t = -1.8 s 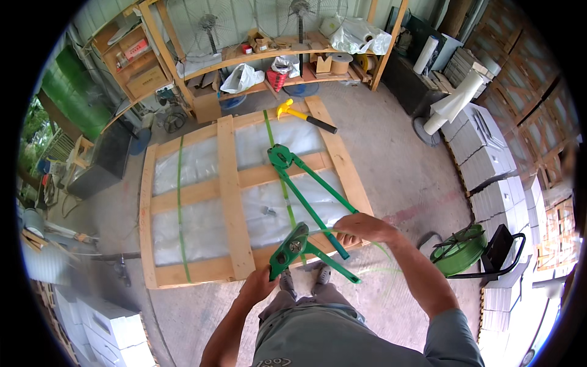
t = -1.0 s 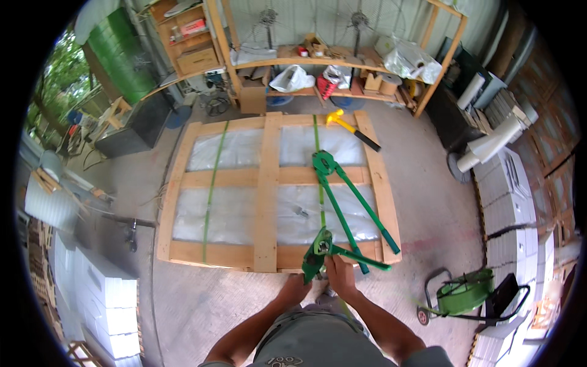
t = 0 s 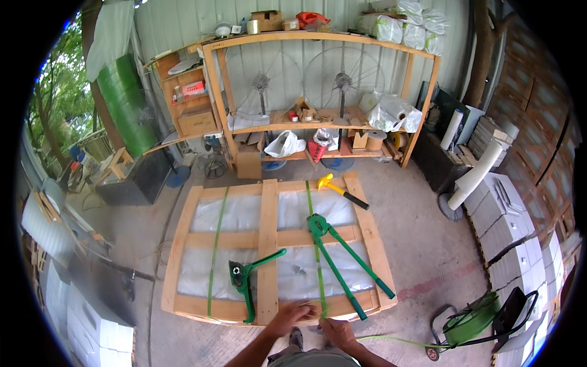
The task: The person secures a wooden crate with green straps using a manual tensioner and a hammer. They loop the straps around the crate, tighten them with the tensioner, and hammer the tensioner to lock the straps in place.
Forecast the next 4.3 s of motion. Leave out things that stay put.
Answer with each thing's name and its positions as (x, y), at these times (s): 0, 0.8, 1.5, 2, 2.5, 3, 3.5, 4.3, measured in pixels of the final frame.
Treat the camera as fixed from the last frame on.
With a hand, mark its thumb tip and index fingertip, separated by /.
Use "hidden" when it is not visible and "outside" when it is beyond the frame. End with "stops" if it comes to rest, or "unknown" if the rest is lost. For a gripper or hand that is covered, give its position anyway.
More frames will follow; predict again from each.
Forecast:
long green plastic strap from reel: (325, 317) (359, 345) (370, 314) (377, 312) (365, 306) (343, 307) (323, 329) (241, 354)
left hand: (306, 308)/(313, 307) (361, 336)/(362, 336) (370, 319)/(372, 329) (376, 323)/(376, 329) (367, 313)/(372, 317) (339, 297)/(343, 296) (299, 320)/(305, 318) (251, 357)/(263, 354)
right hand: (323, 322)/(323, 327) (355, 314)/(360, 311) (380, 302)/(373, 313) (388, 291)/(383, 299) (386, 285)/(378, 292) (364, 328)/(362, 337) (351, 339)/(354, 347) outside

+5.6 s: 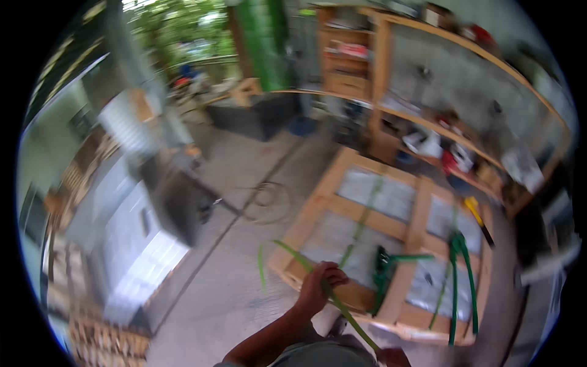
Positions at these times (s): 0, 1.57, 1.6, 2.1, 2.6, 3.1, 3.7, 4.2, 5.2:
long green plastic strap from reel: (338, 303) (359, 323) (367, 319) (339, 319) (340, 306) (337, 333) (331, 297) (296, 282) (216, 168)
left hand: (323, 265)/(336, 268) (319, 195)/(303, 207) (316, 187)/(301, 199) (310, 205)/(323, 213) (320, 226)/(311, 238) (274, 125)/(286, 135) (307, 218)/(320, 225) (278, 212)/(268, 215) (228, 176)/(230, 184)
right hand: (376, 353)/(375, 361) (317, 261)/(322, 263) (320, 265)/(324, 267) (346, 353)/(345, 358) (312, 267)/(317, 272) (346, 364)/outside (299, 237)/(303, 243) (345, 359)/outside (224, 172)/(233, 167)

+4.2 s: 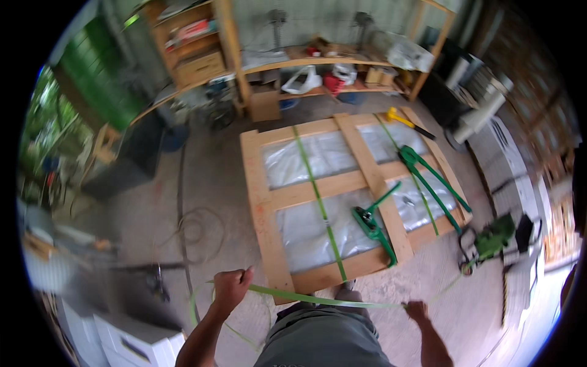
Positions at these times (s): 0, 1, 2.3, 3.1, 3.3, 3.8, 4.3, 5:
long green plastic strap from reel: (316, 300) (148, 288) (474, 194) (454, 166) (459, 174) (431, 260) (279, 186) (249, 228)
left hand: (245, 268)/(238, 278) (156, 265)/(165, 270) (215, 207)/(210, 217) (342, 132)/(336, 134) (351, 147)/(344, 148) (295, 174)/(287, 177) (227, 231)/(220, 227) (196, 297)/(190, 303)
right hand: (401, 305)/(407, 309) (192, 332)/(188, 312) (519, 266)/(515, 277) (462, 196)/(462, 199) (460, 249)/(458, 251) (406, 286)/(404, 290) (391, 312)/(391, 315) (387, 289)/(387, 299)

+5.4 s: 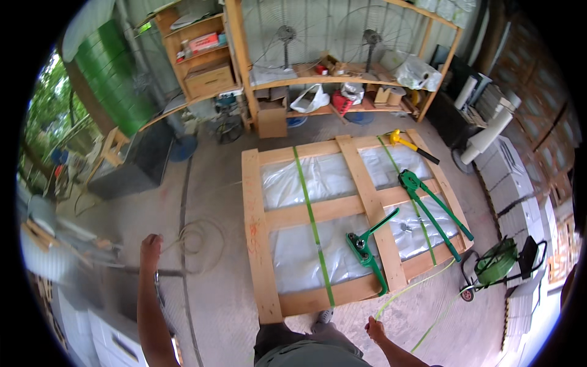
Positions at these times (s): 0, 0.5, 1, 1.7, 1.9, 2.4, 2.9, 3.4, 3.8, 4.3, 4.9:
long green plastic strap from reel: (404, 290) (273, 144) (244, 209) (251, 258) (403, 309) (406, 317) (407, 321) (399, 319) (401, 317) (399, 326) (435, 282)
left hand: (160, 238)/(161, 243) (214, 179)/(213, 181) (232, 227)/(233, 230) (251, 299)/(250, 297) (254, 330)/(252, 329) (279, 350)/(276, 351) (288, 347)/(286, 345) (359, 336)/(357, 335) (380, 333)/(376, 335) (376, 351)/(371, 355) (337, 340)/(340, 342)
right hand: (370, 316)/(367, 328) (365, 331)/(364, 338) (374, 328)/(375, 336) (368, 330)/(367, 338) (370, 332)/(367, 339) (376, 337)/(373, 345) (380, 338)/(380, 347) (374, 338)/(373, 344) (368, 350)/(367, 347) (425, 291)/(421, 295) (416, 313)/(414, 318)

